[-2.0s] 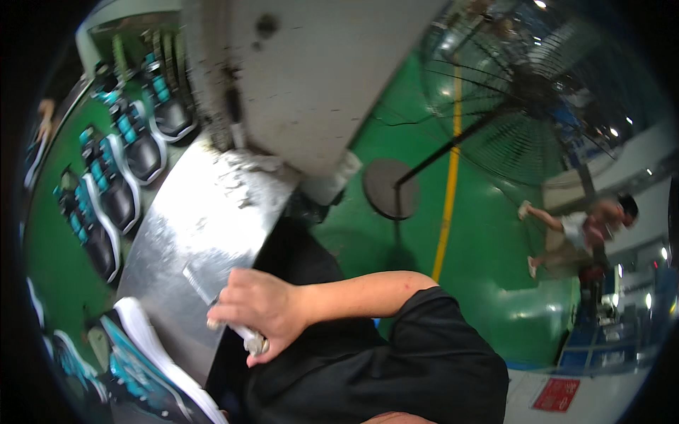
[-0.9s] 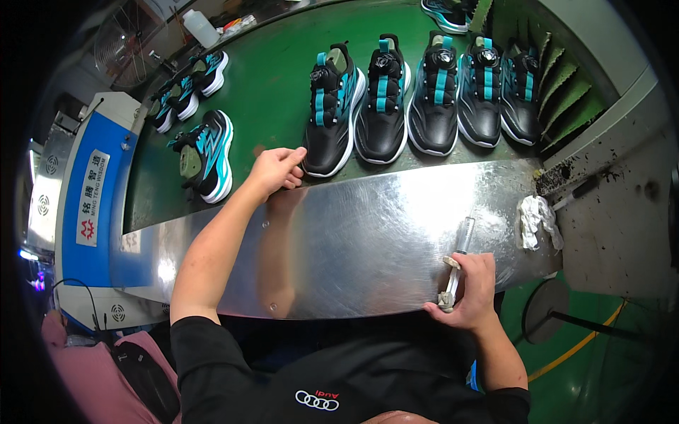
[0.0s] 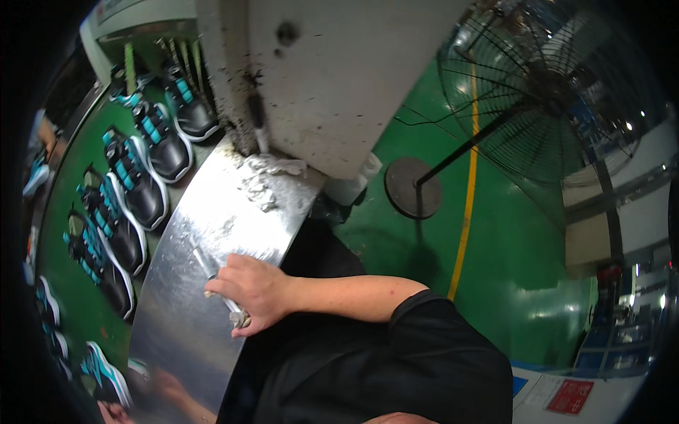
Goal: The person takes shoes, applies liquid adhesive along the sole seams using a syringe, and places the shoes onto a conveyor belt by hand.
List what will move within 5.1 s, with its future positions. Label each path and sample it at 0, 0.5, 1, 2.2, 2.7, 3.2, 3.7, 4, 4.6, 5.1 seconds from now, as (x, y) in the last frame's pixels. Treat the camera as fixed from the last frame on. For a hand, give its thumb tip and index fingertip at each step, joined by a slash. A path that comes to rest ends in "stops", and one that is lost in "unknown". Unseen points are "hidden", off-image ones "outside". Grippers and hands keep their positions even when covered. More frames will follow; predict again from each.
clear adhesive syringe: (217, 284) (245, 283) (264, 274) (144, 378) (136, 410) (141, 412) (155, 390) (171, 376) (200, 368) (242, 375)
black and teal sneaker: (104, 376) (147, 377) (169, 374) (152, 404) (153, 418) (154, 417) (146, 406) (146, 398) (154, 379) (167, 372)
left hand: (99, 404)/(104, 404) (188, 416)/(204, 410) (114, 373)/(126, 373) (146, 410)/(111, 365) (167, 422)/(118, 379) (161, 416)/(117, 378) (140, 413)/(110, 367) (132, 406)/(109, 360) (117, 395)/(112, 358) (107, 383)/(107, 355)
right hand: (236, 330)/(208, 288) (267, 325)/(236, 276) (288, 318)/(259, 251) outside/(125, 385) unknown

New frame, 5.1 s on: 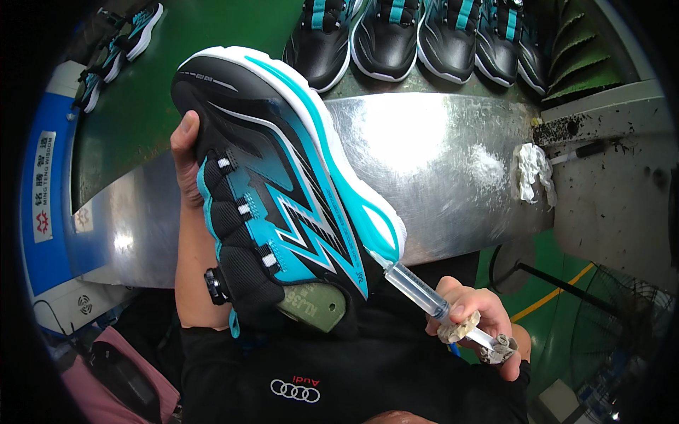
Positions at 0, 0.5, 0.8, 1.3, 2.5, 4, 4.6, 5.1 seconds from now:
clear adhesive syringe: (441, 311) (439, 307) (441, 288) (410, 282) (437, 363) (470, 355) (468, 352) (466, 276)
black and teal sneaker: (286, 191) (291, 201) (292, 204) (250, 225) (321, 244) (425, 220) (397, 211) (275, 266)
left hand: (176, 116)/(220, 90) (188, 107)/(227, 88) (178, 143)/(216, 128) (156, 253)/(165, 232) (312, 344)/(339, 299) (442, 273)/(469, 252) (443, 265)/(466, 248) (258, 347)/(286, 296)
right hand: (517, 384)/(443, 313) (503, 377)/(443, 311) (496, 362)/(436, 289) (447, 364)/(409, 278) outside/(437, 361) (428, 407)/(457, 372) (425, 404)/(464, 374) (422, 326)/(461, 277)

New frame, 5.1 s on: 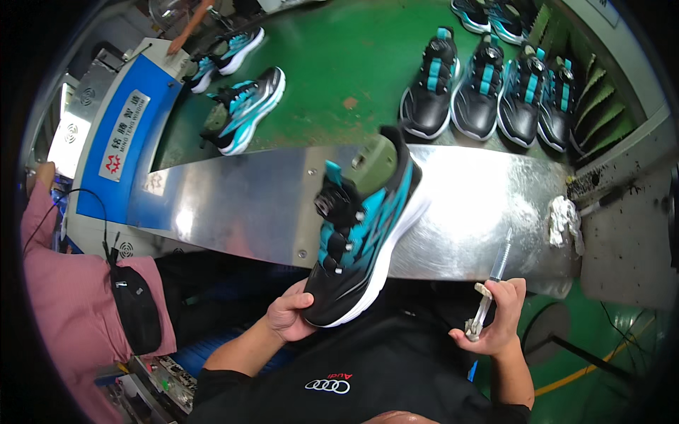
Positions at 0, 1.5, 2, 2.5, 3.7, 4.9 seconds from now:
clear adhesive syringe: (492, 286) (482, 237) (484, 238) (486, 240) (513, 267) (410, 216)
black and teal sneaker: (363, 228) (390, 88) stops
black and teal sneaker: (244, 110) (244, 110) (254, 117) (348, 178) (373, 184) (345, 223)
left hand: (315, 301)/(349, 278) (201, 144)/(216, 151) (232, 123)/(237, 137) (332, 231)/(336, 249) (333, 130)/(343, 102) (323, 229)/(330, 150)
right hand: (450, 328)/(488, 284) (451, 273)/(482, 230) (451, 272)/(482, 231) (451, 281)/(483, 230) (489, 322)/(521, 256) (585, 331)/(409, 203)

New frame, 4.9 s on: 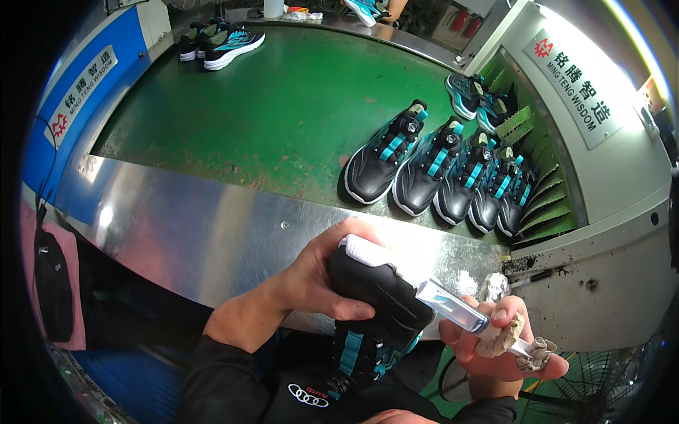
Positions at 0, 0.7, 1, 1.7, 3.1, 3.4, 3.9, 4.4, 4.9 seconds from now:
clear adhesive syringe: (483, 324) (476, 327) (465, 327) (441, 341) (427, 362) (423, 356) (411, 353) (406, 358) (405, 368)
black and teal sneaker: (377, 310) (363, 298) (352, 285) (332, 273) (302, 273) (275, 281) (267, 281) (288, 301) (313, 298)
left hand: (367, 320)/(381, 242) (354, 284)/(361, 213) (344, 256)/(351, 191) (310, 205)/(336, 189) (297, 180)/(316, 189) (237, 195)/(254, 199) (202, 247)/(218, 242) (224, 328)/(239, 302) (280, 374)/(292, 339)
right hand: (572, 365)/(496, 321) (552, 383)/(488, 324) (531, 384)/(475, 325) (499, 391)/(447, 337) (464, 413)/(428, 362) (449, 410)/(423, 354) (425, 411)/(417, 352) (414, 417)/(412, 358) outside/(408, 368)

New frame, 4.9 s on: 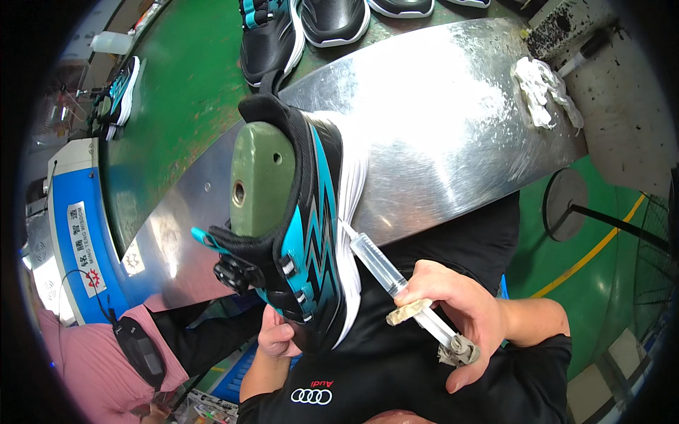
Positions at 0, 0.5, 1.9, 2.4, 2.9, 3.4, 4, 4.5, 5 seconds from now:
clear adhesive syringe: (403, 293) (455, 355) (504, 335) (492, 320) (516, 220) (448, 150) (439, 148) (444, 149) (494, 156)
black and teal sneaker: (295, 223) (310, 224) (370, 167) (354, 156) (310, 215) (233, 175) (236, 38) stops
left hand: (290, 330)/(302, 278) (338, 318)/(363, 286) (442, 230)/(471, 200) (424, 219)/(471, 197) (327, 309)/(348, 262) (221, 279)/(234, 233) (220, 85)/(232, 84) (238, 137)/(260, 132) (326, 153)/(330, 153)
right hand: (439, 390)/(399, 298) outside/(448, 358) (463, 398)/(490, 356) (451, 373)/(474, 341) (471, 290)/(510, 226) (423, 203)/(441, 135) (416, 210)/(434, 140) (419, 210)/(438, 138) (462, 229)/(499, 141)

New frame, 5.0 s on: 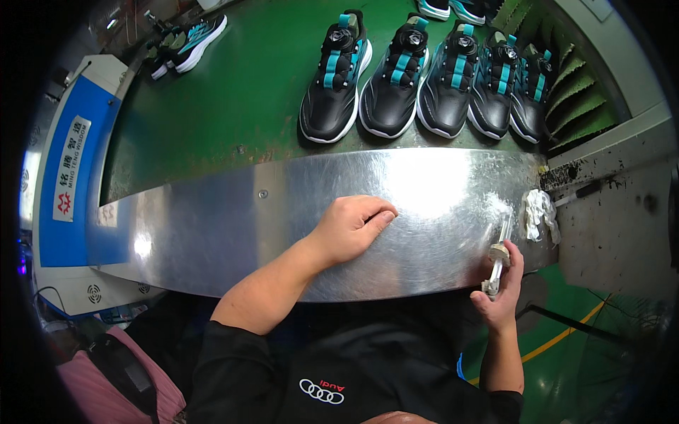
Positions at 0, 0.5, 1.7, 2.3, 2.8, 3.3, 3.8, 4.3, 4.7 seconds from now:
clear adhesive syringe: (499, 252) (500, 269) (465, 245) (448, 223) (463, 222) (443, 243) (444, 261) (440, 228) (437, 223)
black and teal sneaker: hidden hidden (178, 112) (178, 112) (178, 112) (178, 112) (178, 112) (170, 122) (214, 152)
left hand: (389, 215)/(388, 215) (394, 226)/(392, 222) (377, 226)/(380, 221) (325, 204)/(327, 206) (328, 187)/(329, 192) (224, 164)/(235, 158) (161, 155)/(163, 147) (202, 152)/(201, 147) (200, 192)/(212, 193)
right hand: (467, 296)/(502, 243) (478, 313)/(504, 252) (433, 268)/(477, 225) (402, 259)/(449, 211) (416, 254)/(462, 208) (401, 275)/(447, 232) (411, 278)/(453, 233) (396, 264)/(442, 212) (390, 267)/(442, 209)

